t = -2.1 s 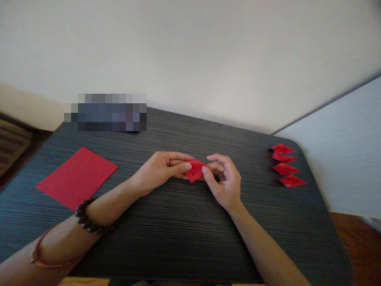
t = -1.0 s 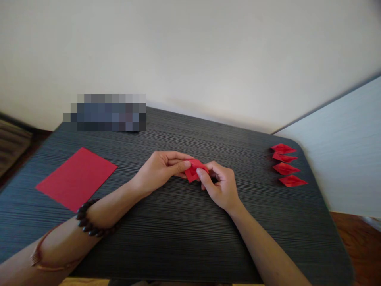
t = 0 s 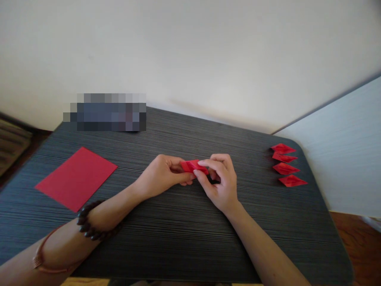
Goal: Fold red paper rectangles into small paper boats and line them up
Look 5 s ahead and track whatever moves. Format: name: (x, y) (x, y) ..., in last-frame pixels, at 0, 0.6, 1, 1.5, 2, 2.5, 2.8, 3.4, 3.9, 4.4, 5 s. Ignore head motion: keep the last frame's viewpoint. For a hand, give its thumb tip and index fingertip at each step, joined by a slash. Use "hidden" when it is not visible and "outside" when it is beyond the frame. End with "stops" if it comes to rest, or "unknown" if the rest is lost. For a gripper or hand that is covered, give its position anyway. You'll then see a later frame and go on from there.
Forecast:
small folded red paper: (193, 166) (191, 168) (193, 169) (196, 173) (196, 171) (192, 166) (191, 172) (192, 168) (191, 164) (188, 171) (189, 172)
left hand: (194, 177)/(195, 176) (194, 176)/(195, 177) (195, 177)/(196, 176) (196, 170)/(195, 178) (199, 176)/(197, 180) (197, 171)/(197, 175) (194, 165)/(196, 169) (191, 161)/(198, 164) (195, 175)/(194, 172) (191, 162)/(193, 168) (191, 163)/(194, 168)
right hand: (199, 172)/(200, 164) (198, 169)/(198, 169) (200, 168)/(200, 170) (200, 167)/(202, 169) (201, 166)/(207, 164) (204, 165)/(202, 169) (197, 168)/(199, 170) (203, 165)/(204, 174) (203, 165)/(203, 175) (199, 170)/(201, 179) (201, 172)/(199, 181)

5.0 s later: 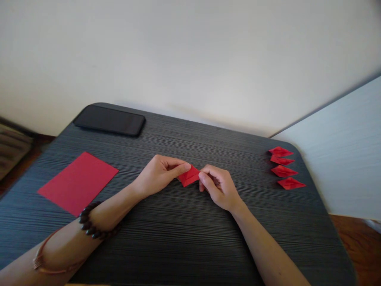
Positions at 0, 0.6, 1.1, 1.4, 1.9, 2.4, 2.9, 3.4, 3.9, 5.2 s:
small folded red paper: (189, 176) (190, 174) (190, 168) (193, 171) (197, 170) (194, 170) (196, 173) (194, 174) stops
left hand: (190, 166)/(194, 171) (192, 168)/(193, 178) (193, 177)/(192, 173) (191, 167)/(193, 172) (190, 180)/(195, 165) (189, 176)/(190, 170) (188, 176)/(193, 173) (189, 174)/(195, 174) (187, 172)/(191, 173) (190, 172)/(184, 173)
right hand: (200, 175)/(199, 184) (202, 172)/(204, 183) (202, 171)/(206, 182) (203, 171)/(207, 182) (210, 168)/(211, 180) (202, 179)/(197, 164) (198, 182)/(196, 169) (200, 178)/(196, 173) (201, 170)/(199, 171) (198, 169)/(203, 173)

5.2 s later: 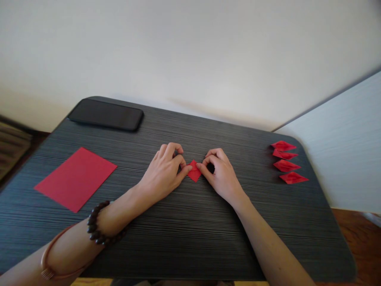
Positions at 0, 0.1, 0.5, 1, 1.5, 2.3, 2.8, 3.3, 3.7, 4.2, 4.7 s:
small folded red paper: (194, 171) (194, 171) (195, 170) (194, 169) (195, 170) (193, 172) (195, 168) (196, 168) (192, 176) (196, 168) (200, 164)
left hand: (191, 167)/(184, 169) (190, 167)/(183, 169) (189, 166)/(187, 161) (190, 166)/(195, 160) (194, 165)/(196, 161) (194, 164)/(196, 165) (195, 163)/(197, 160) (194, 165)/(194, 172) (195, 167)/(196, 169) (194, 163)/(197, 160) (194, 174)/(200, 158)
right hand: (199, 164)/(204, 168) (199, 164)/(204, 165) (201, 164)/(203, 164) (199, 167)/(201, 164) (199, 167)/(200, 170) (202, 169)/(202, 178) (204, 166)/(203, 175) (203, 167)/(205, 177) (199, 175)/(199, 181) (206, 167)/(206, 177) (210, 162)/(210, 173)

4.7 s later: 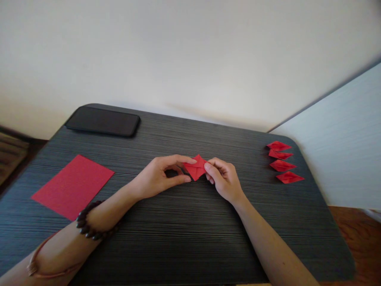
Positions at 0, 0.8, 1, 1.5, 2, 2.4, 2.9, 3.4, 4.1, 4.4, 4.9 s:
small folded red paper: (196, 168) (192, 168) (190, 170) (189, 173) (190, 173) stops
left hand: (190, 178)/(196, 162) (186, 170)/(189, 166) (186, 170)/(189, 165) (186, 171)/(185, 171) (186, 171)/(185, 172) (186, 172)/(185, 172) (182, 173)/(187, 172) (179, 175)/(187, 178) (183, 172)/(181, 176) (186, 171)/(181, 175) (185, 171)/(180, 173)
right hand: (206, 165)/(207, 176) (199, 170)/(196, 168) (195, 171)/(196, 173) (189, 176)/(193, 172) (187, 177)/(193, 172) (192, 174)/(192, 171) (196, 175)/(189, 173) (199, 178)/(188, 176) (192, 177)/(190, 177) (193, 172)/(196, 172) (199, 171)/(196, 170)

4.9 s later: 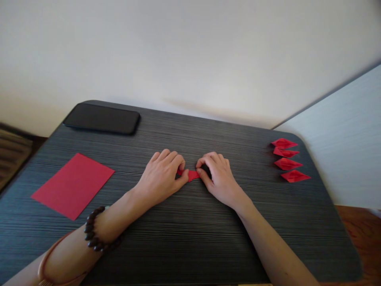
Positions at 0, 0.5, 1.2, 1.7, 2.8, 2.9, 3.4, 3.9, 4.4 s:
left hand: (186, 170)/(181, 171) (191, 175)/(183, 171) (189, 167)/(191, 167) (191, 169)/(193, 166) (195, 177)/(194, 172) (195, 178)/(193, 175) (190, 167)/(192, 171) (194, 175)/(192, 173) (190, 169)/(191, 176)
right hand: (201, 170)/(198, 169) (195, 173)/(195, 166) (199, 171)/(200, 164) (202, 168)/(201, 163) (197, 173)/(200, 183) (197, 174)/(200, 184) (202, 170)/(202, 180) (201, 172)/(202, 186) (202, 170)/(203, 181)

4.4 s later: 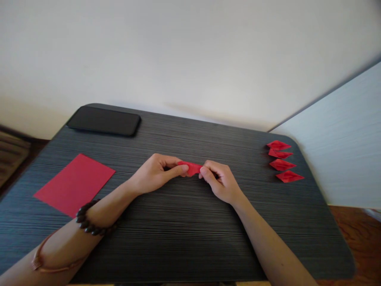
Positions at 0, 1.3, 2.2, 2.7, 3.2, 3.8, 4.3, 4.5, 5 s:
left hand: (189, 169)/(189, 176) (189, 165)/(189, 164) (189, 168)/(193, 158) (184, 166)/(180, 168) (181, 168)/(174, 177) (181, 169)/(173, 177) (183, 168)/(173, 175) (184, 168)/(174, 175) (186, 170)/(175, 177)
right hand: (200, 170)/(201, 180) (199, 171)/(197, 176) (189, 176)/(194, 184) (194, 170)/(196, 179) (196, 168)/(199, 178) (195, 169)/(202, 180) stops

